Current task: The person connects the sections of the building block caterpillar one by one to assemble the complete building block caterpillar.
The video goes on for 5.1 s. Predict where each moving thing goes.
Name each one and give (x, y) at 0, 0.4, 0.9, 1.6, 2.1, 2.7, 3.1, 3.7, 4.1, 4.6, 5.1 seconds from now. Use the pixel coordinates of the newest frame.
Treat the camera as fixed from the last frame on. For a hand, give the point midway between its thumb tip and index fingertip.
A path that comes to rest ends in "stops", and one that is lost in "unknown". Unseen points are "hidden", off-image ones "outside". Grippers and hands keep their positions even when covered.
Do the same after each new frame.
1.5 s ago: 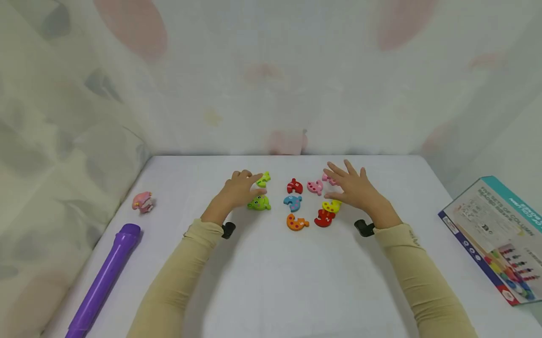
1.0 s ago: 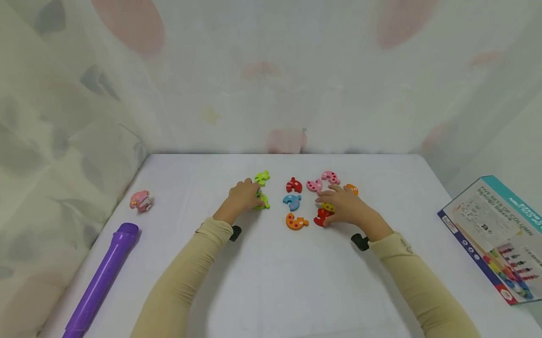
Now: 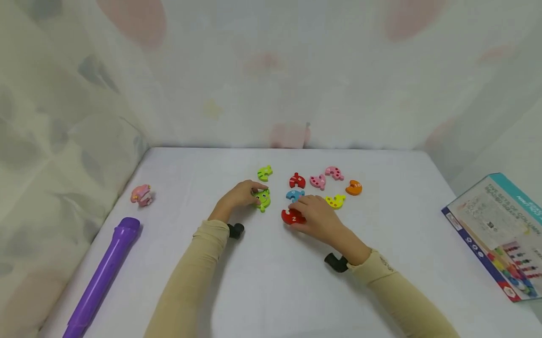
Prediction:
red caterpillar body block: (292, 217) (267, 215) (262, 214) stops
orange dotted caterpillar block: (303, 219) (303, 219) (303, 219) (303, 219) (303, 219) (296, 215) (289, 219) (271, 225) (266, 223) (264, 224) (269, 225)
right hand: (284, 220) (260, 216) (256, 215) (254, 217) (261, 217) (291, 221) (283, 225) (262, 227) stops

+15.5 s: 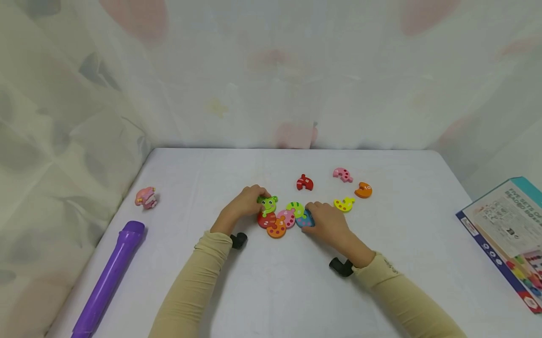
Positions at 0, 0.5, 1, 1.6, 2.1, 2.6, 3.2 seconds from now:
yellow dotted caterpillar block: (344, 205) (343, 204) (342, 204) (325, 219) (315, 228) stops
right hand: (298, 220) (319, 208) (339, 207) (319, 222) (311, 232) (308, 210) (296, 187)

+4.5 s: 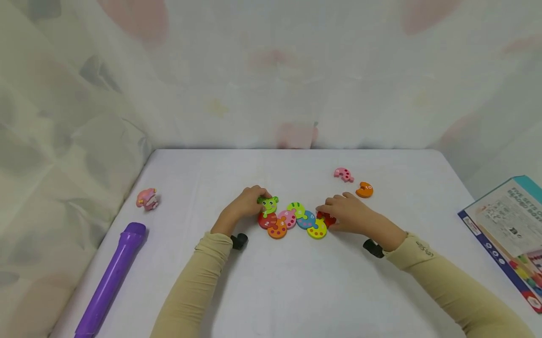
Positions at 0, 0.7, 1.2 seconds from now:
right hand: (318, 222) (328, 206) (336, 176)

